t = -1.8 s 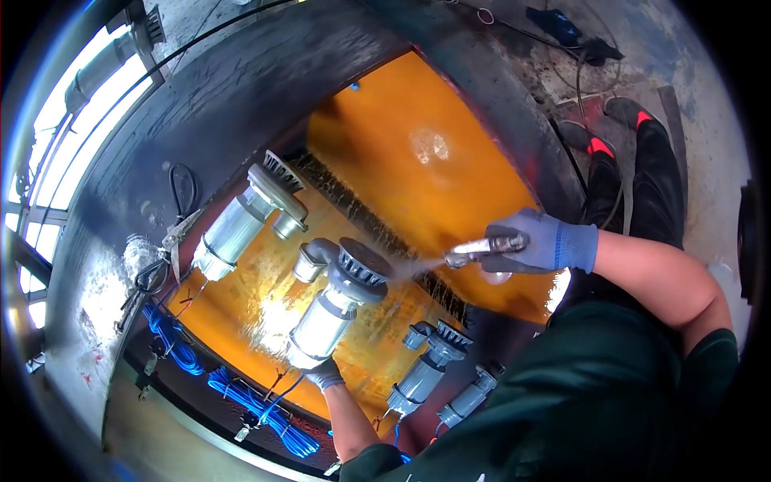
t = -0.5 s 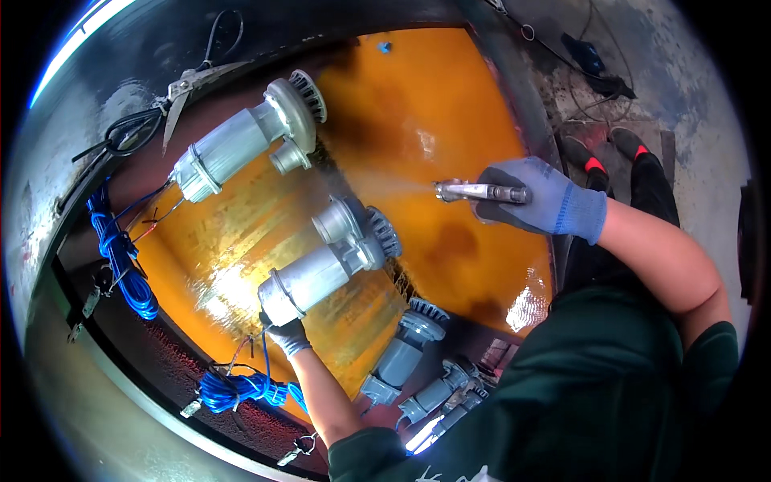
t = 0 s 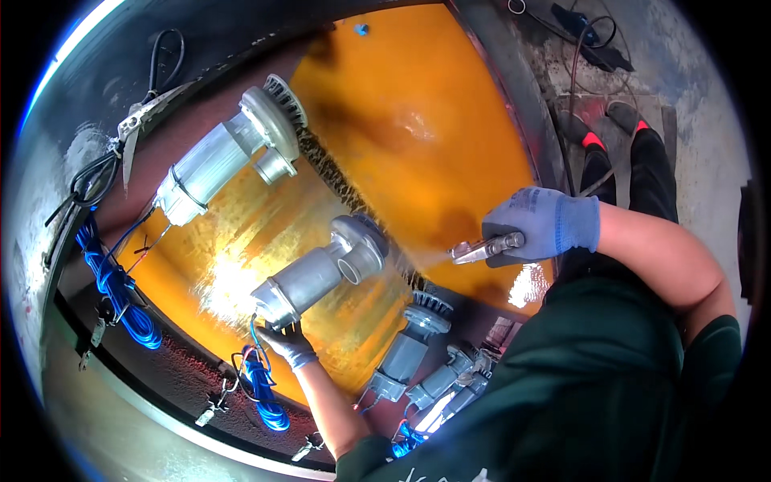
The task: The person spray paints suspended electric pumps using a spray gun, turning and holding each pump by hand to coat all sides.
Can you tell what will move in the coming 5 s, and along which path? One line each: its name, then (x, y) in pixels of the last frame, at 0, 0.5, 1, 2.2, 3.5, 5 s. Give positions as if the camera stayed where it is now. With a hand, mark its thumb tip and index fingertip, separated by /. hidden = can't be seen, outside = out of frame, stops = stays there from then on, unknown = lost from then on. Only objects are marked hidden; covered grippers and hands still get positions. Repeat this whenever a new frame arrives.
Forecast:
metal paint spray gun: (487, 249) (484, 209) (426, 276) (304, 286) (269, 313) (360, 316)
grey electric pump: (319, 275) (319, 270) (321, 264) (317, 297) (325, 271) (297, 340)
bundled blue power cable: (261, 388) (252, 367) (220, 352) (210, 368) (264, 372) (263, 418)
left hand: (256, 328)/(265, 312) (265, 318)/(264, 304) (273, 325)/(272, 312) (297, 329)/(290, 327) (293, 316)/(292, 307) (278, 416)/(266, 412)
right hand: (495, 260)/(500, 239) (488, 238)/(500, 217) (442, 293)/(443, 268) (331, 309)/(319, 285) (292, 336)/(281, 310) (398, 350)/(401, 314)

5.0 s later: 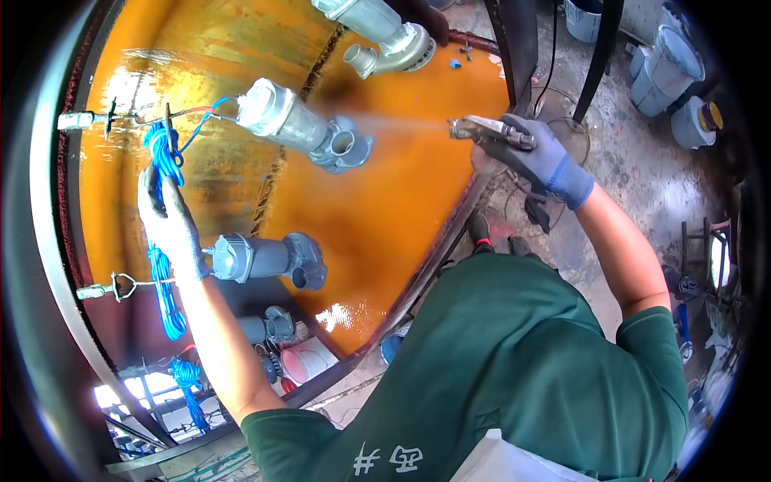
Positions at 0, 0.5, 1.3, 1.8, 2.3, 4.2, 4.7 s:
metal paint spray gun: (490, 131) (474, 164) (357, 146) (316, 174) (441, 127) (377, 107) (379, 108)
grey electric pump: (301, 128) (307, 136) (300, 145) (297, 143) (301, 145) (288, 154) (284, 160)
bundled blue power cable: (164, 157) (166, 135) (167, 124) (167, 144) (169, 131) (175, 136) (173, 157)
left hand: (166, 178)/(151, 167) (155, 186)/(144, 179) (157, 185)/(149, 172) (168, 186)/(155, 175) (164, 186)/(153, 173) (148, 192)/(143, 175) (149, 239)/(146, 222)
right hand: (489, 158)/(495, 149) (476, 178)/(477, 162) (371, 165)/(384, 149) (329, 170)/(326, 147) (449, 146)/(453, 136) (384, 123)/(394, 111) (389, 115)/(390, 99)

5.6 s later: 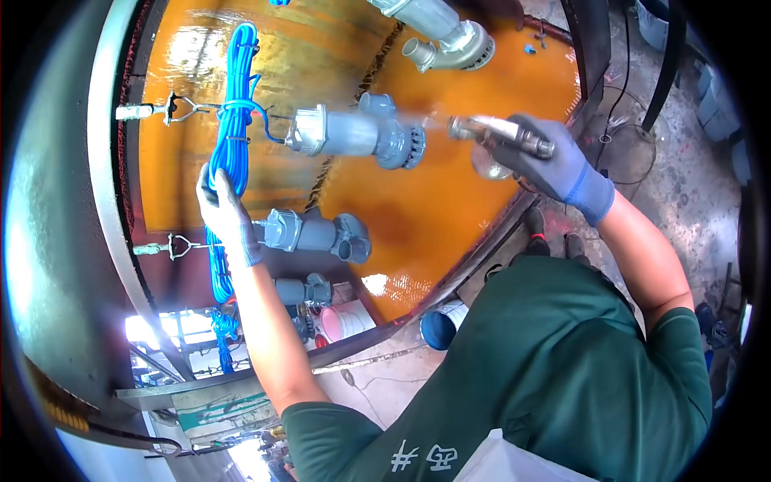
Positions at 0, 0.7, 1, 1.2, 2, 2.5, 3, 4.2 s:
metal paint spray gun: (496, 135) (495, 195) (502, 223) (507, 223) (509, 182) (520, 174) (491, 175) (507, 178)
grey electric pump: (353, 134) (352, 152) (355, 157) (358, 157) (356, 141) (356, 140) (362, 142) (367, 137)
bundled blue power cable: (235, 114) (237, 115) (236, 117) (236, 120) (233, 124) (230, 127) (238, 112) (234, 145)
left hand: (218, 169)/(210, 163) (223, 163)/(212, 157) (220, 162)/(212, 156) (218, 163)/(212, 155) (214, 195)/(207, 177) (209, 201)/(200, 181) (220, 142)/(197, 126) (220, 164)/(207, 149)
right hand: (497, 160)/(498, 152) (494, 211)/(499, 201) (494, 245)/(499, 236) (501, 239)/(504, 232) (502, 202)/(504, 193) (509, 197)/(509, 188) (491, 189)/(493, 177) (500, 194)/(501, 191)

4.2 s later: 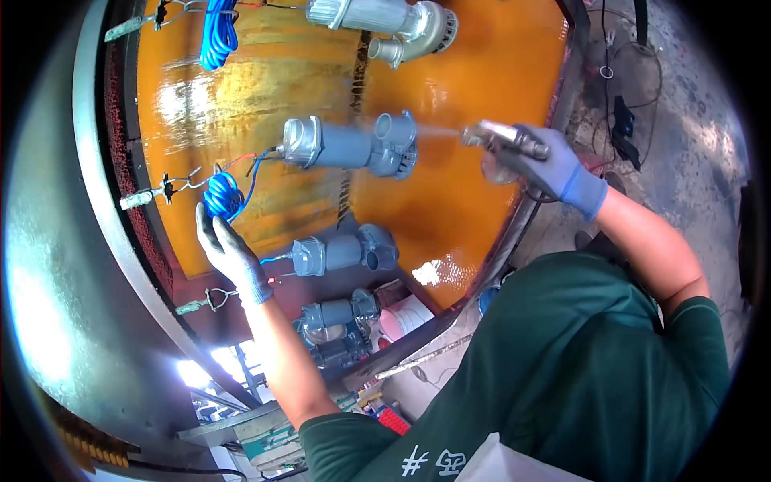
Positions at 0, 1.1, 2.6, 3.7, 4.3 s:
metal paint spray gun: (504, 141) (494, 159) (503, 104) (481, 114) (492, 137)
grey electric pump: (349, 145) (349, 147) (348, 157) stops
bundled blue power cable: (223, 196) (227, 216) (225, 192) (215, 136) (209, 125)
left hand: (215, 218)/(201, 207) (221, 244)/(211, 238) (227, 235)/(216, 236) (214, 171)/(201, 170) (207, 133)/(201, 130)
right hand: (501, 162)/(503, 157) (500, 165)/(503, 159) (503, 128)/(501, 121) (491, 130)/(488, 117) (502, 144)/(504, 133)

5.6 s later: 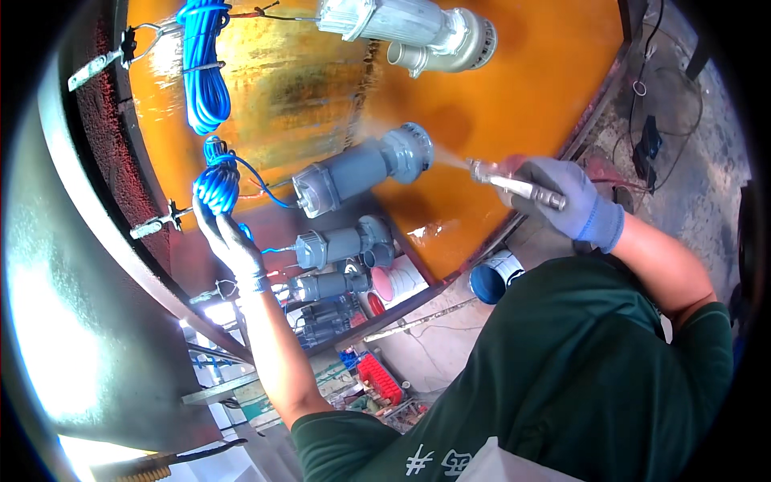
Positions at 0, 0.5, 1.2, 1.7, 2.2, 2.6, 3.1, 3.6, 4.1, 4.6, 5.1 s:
metal paint spray gun: (514, 186) (512, 185) (343, 176) (315, 143) (314, 126) (253, 143) (250, 162) (210, 264) (307, 219) (361, 181) (286, 237)
grey electric pump: (361, 171) (358, 174) (355, 169) (362, 152) (358, 154) (364, 153) (373, 152) (377, 136) (366, 153) (367, 164) (354, 192)
bundled blue power cable: (218, 178) (234, 194) (261, 164) (266, 162) (259, 191) (252, 180) (249, 154) (250, 135) (249, 159) (248, 137) (253, 112)
left hand: (218, 210)/(202, 188) (221, 253)/(209, 232) (247, 277)/(231, 270) (243, 268)/(223, 270) (243, 262)/(227, 256) (247, 266)/(236, 259) (237, 236)/(232, 233) (238, 233)/(232, 229) (239, 247)/(232, 245) (233, 244)/(223, 246) (214, 224)/(206, 208)
right hand: (521, 204)/(518, 188) (521, 197)/(527, 185) (357, 213)/(361, 189) (323, 174)/(327, 147) (317, 147)/(315, 114) (266, 170)/(265, 136) (265, 193)/(257, 146) (228, 285)/(227, 262) (319, 244)/(322, 210) (368, 213)/(373, 181) (288, 251)/(285, 218)

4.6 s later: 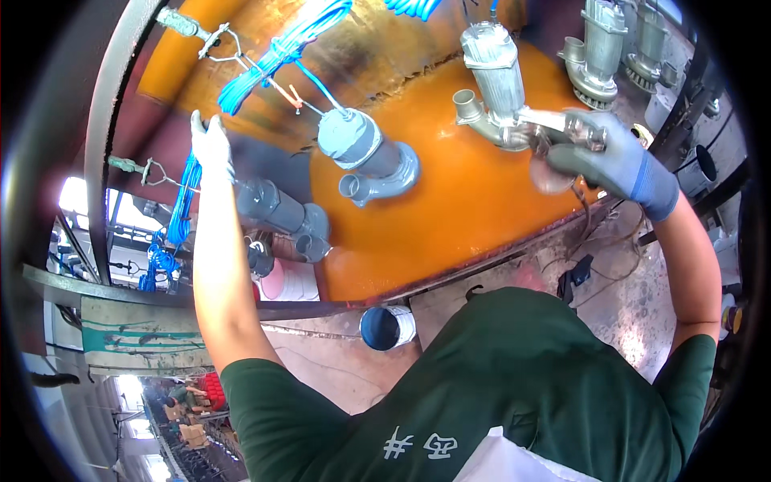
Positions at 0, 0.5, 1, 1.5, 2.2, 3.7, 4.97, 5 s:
metal paint spray gun: (559, 135) (500, 111) (465, 99) (384, 150) (480, 146) (519, 243) (569, 260) (569, 260)
grey electric pump: (369, 154) (367, 162) (356, 158) (356, 163) (356, 163) (356, 163) (350, 170) (349, 171)
bundled blue power cable: (283, 54) (325, 35) (310, 66) (322, 29) (322, 29) (322, 29) (271, 63) (272, 59)
left hand: (217, 116)/(200, 111) (298, 51)/(291, 36) (271, 60)/(288, 52) (202, 190)/(205, 164) (410, 371)/(414, 371) (203, 370)/(182, 376) (214, 117)/(203, 105) (212, 116)/(201, 104)
right hand: (554, 154)/(547, 143) (514, 120)/(506, 101) (476, 116)/(476, 115) (415, 194)/(401, 156) (493, 187)/(478, 154) (502, 246)/(505, 242) (565, 272)/(569, 259) (564, 273)/(568, 259)

